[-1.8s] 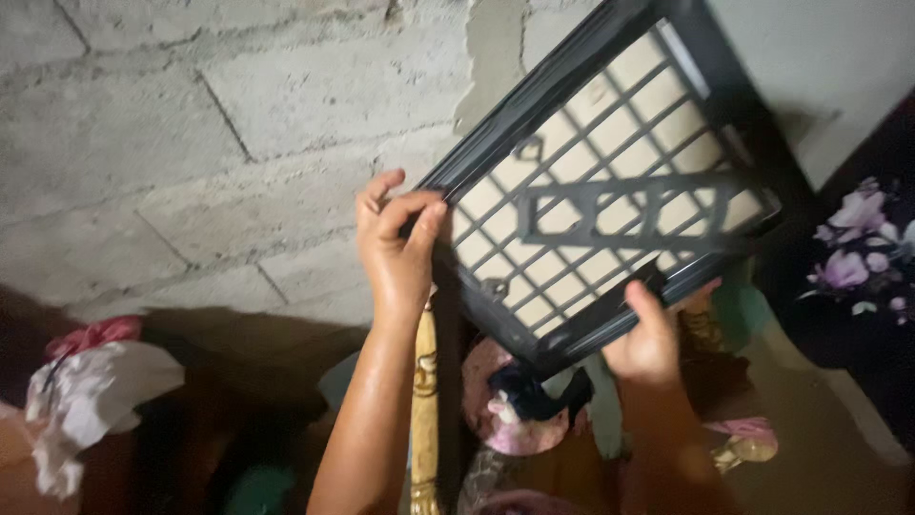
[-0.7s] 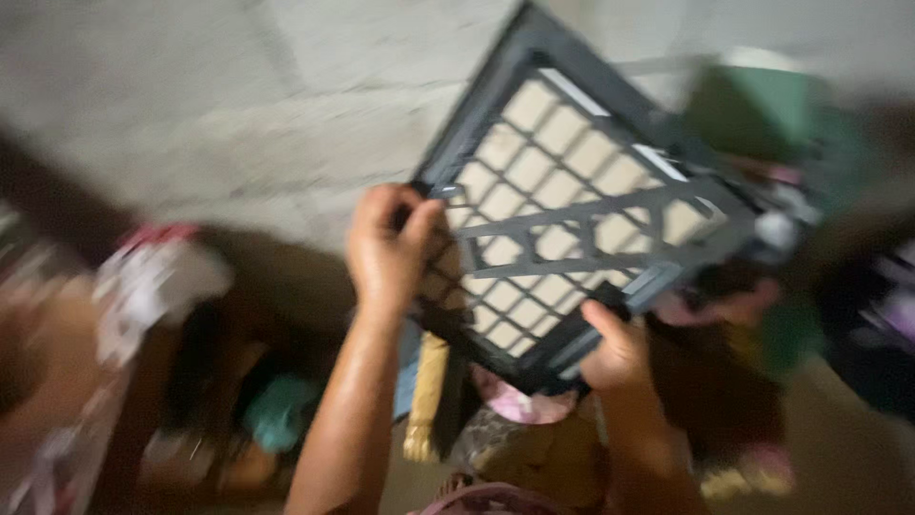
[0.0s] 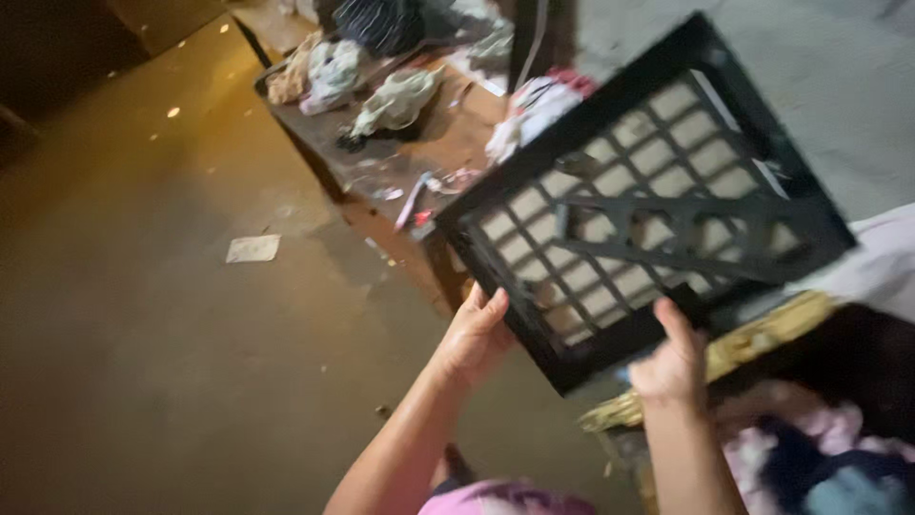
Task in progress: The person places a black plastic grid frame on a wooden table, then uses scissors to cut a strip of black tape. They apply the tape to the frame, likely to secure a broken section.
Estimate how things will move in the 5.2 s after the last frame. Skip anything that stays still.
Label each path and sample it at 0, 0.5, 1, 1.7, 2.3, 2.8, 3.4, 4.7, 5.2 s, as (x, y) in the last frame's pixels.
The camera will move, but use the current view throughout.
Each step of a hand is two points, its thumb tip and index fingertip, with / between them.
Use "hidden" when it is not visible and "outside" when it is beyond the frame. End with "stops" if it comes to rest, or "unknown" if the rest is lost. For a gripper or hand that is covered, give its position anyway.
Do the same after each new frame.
black plastic grid frame: (640, 212) (616, 273) (513, 292) (560, 294) (552, 247) (547, 256) (558, 249) (573, 248) (573, 248)
crumpled pale grey cloth: (396, 100) (396, 100) (396, 100) (802, 188) outside outside outside stops
roll of black tape: hidden hidden (743, 306) (743, 306) (743, 306) (743, 306) (743, 306) (802, 305) (804, 311)
left hand: (502, 286)/(517, 268) (488, 345)/(516, 317) (420, 361)/(437, 339) (454, 327)/(491, 319) (437, 260)/(472, 257) (469, 289)/(459, 255) (457, 277)/(435, 250) (761, 359)/(772, 345) (760, 329)/(773, 317)
right hand: (663, 301)/(667, 279) (695, 317)/(673, 309) (769, 268)/(768, 259) (836, 181)/(849, 168) outside outside (848, 360)/(850, 349) (828, 353)/(837, 332) (800, 376)/(810, 369)

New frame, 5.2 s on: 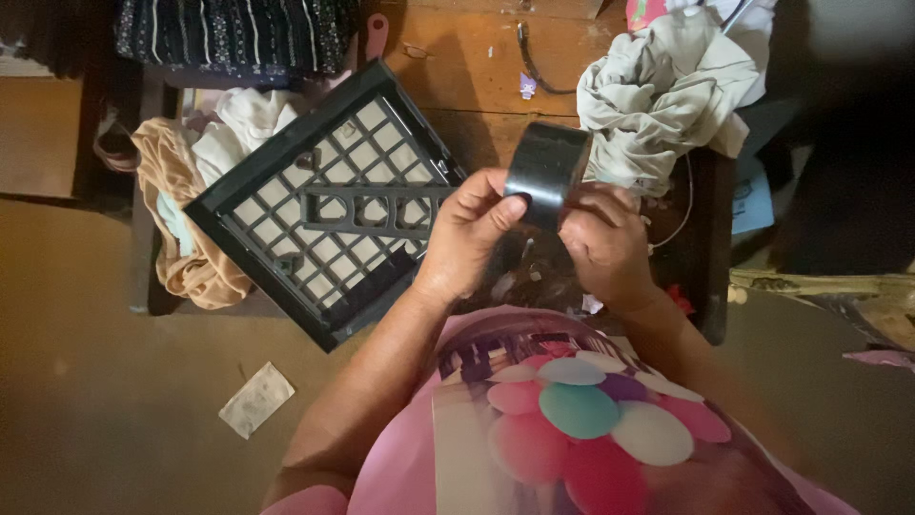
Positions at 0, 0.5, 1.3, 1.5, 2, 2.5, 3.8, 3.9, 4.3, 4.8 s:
roll of black tape: (546, 175) (544, 167) (522, 170) (523, 165) (520, 162) (522, 158) (538, 179) (543, 180) (527, 162) (557, 168)
left hand: (520, 206)/(526, 191) (527, 217)/(528, 207) (521, 211)/(519, 203) (522, 211)/(520, 203) (523, 212)/(521, 205) (534, 214)/(525, 205) (545, 216)/(520, 200) (549, 215)/(526, 198) (544, 219)/(520, 207) (562, 215)/(544, 196)
right hand: (563, 228)/(565, 221) (575, 204)/(586, 170) (549, 195)/(562, 187) (556, 189)/(569, 177) (560, 188)/(568, 164) (576, 182)/(581, 171) (568, 187)/(575, 184) (572, 192)/(576, 189) (549, 200)/(562, 167) (586, 182)/(595, 184)

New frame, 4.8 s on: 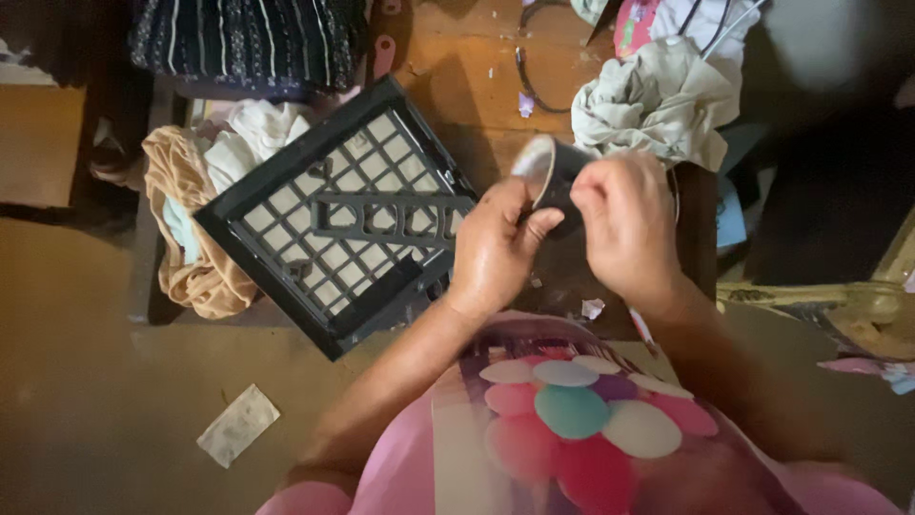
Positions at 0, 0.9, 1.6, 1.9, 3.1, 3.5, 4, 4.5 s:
roll of black tape: (552, 177) (522, 154) (449, 62) (475, 53) (450, 31) (367, 29) (389, 46) (499, 25)
black-handled scissors: hidden hidden (448, 277) (448, 277) (448, 277) (459, 255) (518, 266) (584, 329)
left hand: (557, 220)/(541, 202) (523, 142)/(541, 156) (393, 8)/(431, 3) (476, 61)/(471, 47) (466, 65)/(461, 16) (393, 101)/(406, 25) (422, 88)/(421, 43) (481, 64)/(503, 48)
right hand: (581, 189)/(589, 191) (545, 220)/(551, 209) (607, 252)/(600, 245) (613, 244)/(607, 240) (578, 279)/(569, 268) (457, 298)/(444, 279) (542, 292)/(543, 265) (585, 358)/(571, 328)

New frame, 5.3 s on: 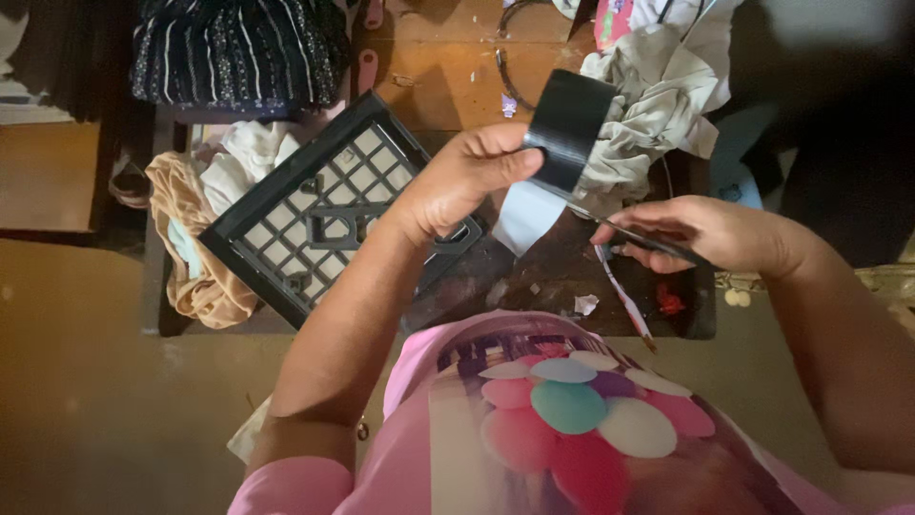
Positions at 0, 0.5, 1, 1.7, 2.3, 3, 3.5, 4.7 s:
roll of black tape: (569, 129) (595, 134) (594, 126) (598, 131) (607, 130) (604, 127) (552, 76) (463, 110)
black-handled scissors: (626, 232) (633, 236) (631, 235) (637, 240) (643, 237) (642, 236) (649, 229) (513, 205)
left hand: (539, 156)/(561, 146) (562, 166)/(583, 154) (561, 154)/(587, 143) (566, 161)/(595, 148) (566, 164)/(590, 149) (566, 159)/(591, 142) (519, 120)/(549, 93) (481, 127)/(489, 141)
right hand: (633, 272)/(595, 243) (638, 257)/(609, 252) (640, 243)/(609, 246) (649, 280)/(602, 247) (652, 260)/(616, 239) (649, 242)/(622, 251) (656, 239)/(621, 229) (504, 247)/(503, 217)

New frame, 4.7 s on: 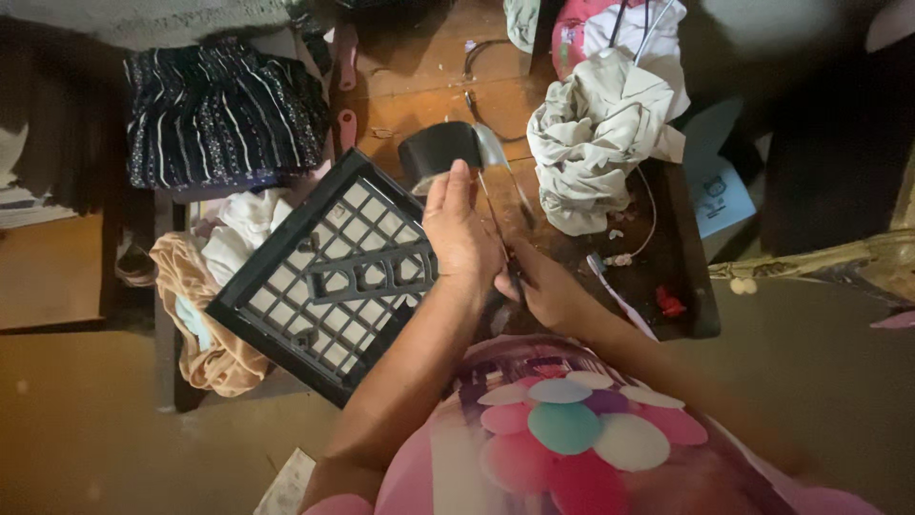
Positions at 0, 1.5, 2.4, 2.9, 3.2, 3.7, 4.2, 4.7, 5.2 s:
roll of black tape: (439, 154) (463, 178) (474, 179) (467, 183) (469, 182) (446, 158) (471, 173) (475, 154) (469, 169)
black-handled scissors: (499, 236) (520, 223) (525, 209) (524, 203) (526, 205) (551, 226) (590, 242) (583, 259) (552, 252)
left hand: (458, 168)/(468, 179) (487, 194)/(499, 210) (492, 194)/(502, 208) (489, 197)/(499, 206) (489, 197)/(497, 207) (472, 185)/(472, 194) (460, 207)/(465, 197) (455, 186)/(466, 158) (503, 280)/(495, 269)
right hand: (497, 277)/(492, 248) (510, 245)/(504, 228) (515, 236)/(513, 214) (532, 231)/(535, 219) (525, 240)/(530, 219) (549, 235)/(541, 244) (567, 280)/(584, 253) (587, 283)/(599, 245) (561, 271)/(564, 230)

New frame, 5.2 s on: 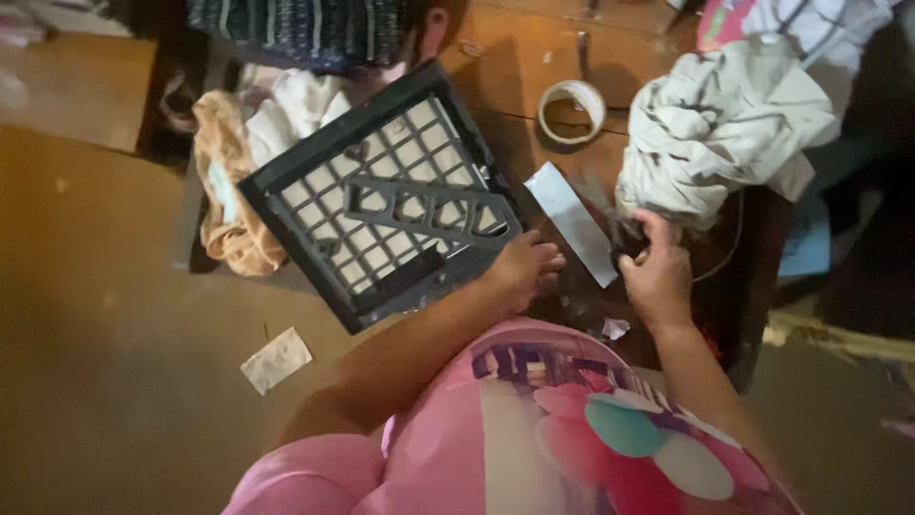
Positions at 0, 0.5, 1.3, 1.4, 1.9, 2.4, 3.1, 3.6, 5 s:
black-handled scissors: (618, 233) (586, 215) (571, 204) (567, 192) (588, 179) (657, 144) (600, 201) (539, 256) (538, 249)
strip of tape with pale underside: (572, 223) (567, 223) (566, 225) (567, 232) (565, 232) (614, 182) (488, 176) (469, 155) (483, 156)
left hand: (552, 245)/(545, 232) (565, 239)/(566, 227) (559, 228)/(543, 201) (560, 225)/(543, 199) (563, 207)/(566, 211) (547, 190)/(551, 175) (476, 169)/(483, 141) (456, 149)/(458, 129) (469, 154)/(471, 123)
right hand: (619, 255)/(641, 213) (590, 244)/(600, 201) (584, 225)/(582, 181) (585, 225)/(584, 181) (583, 219)/(602, 173) (629, 191)/(664, 140) (618, 209)/(581, 210) (545, 277)/(525, 256) (544, 304)/(526, 250)

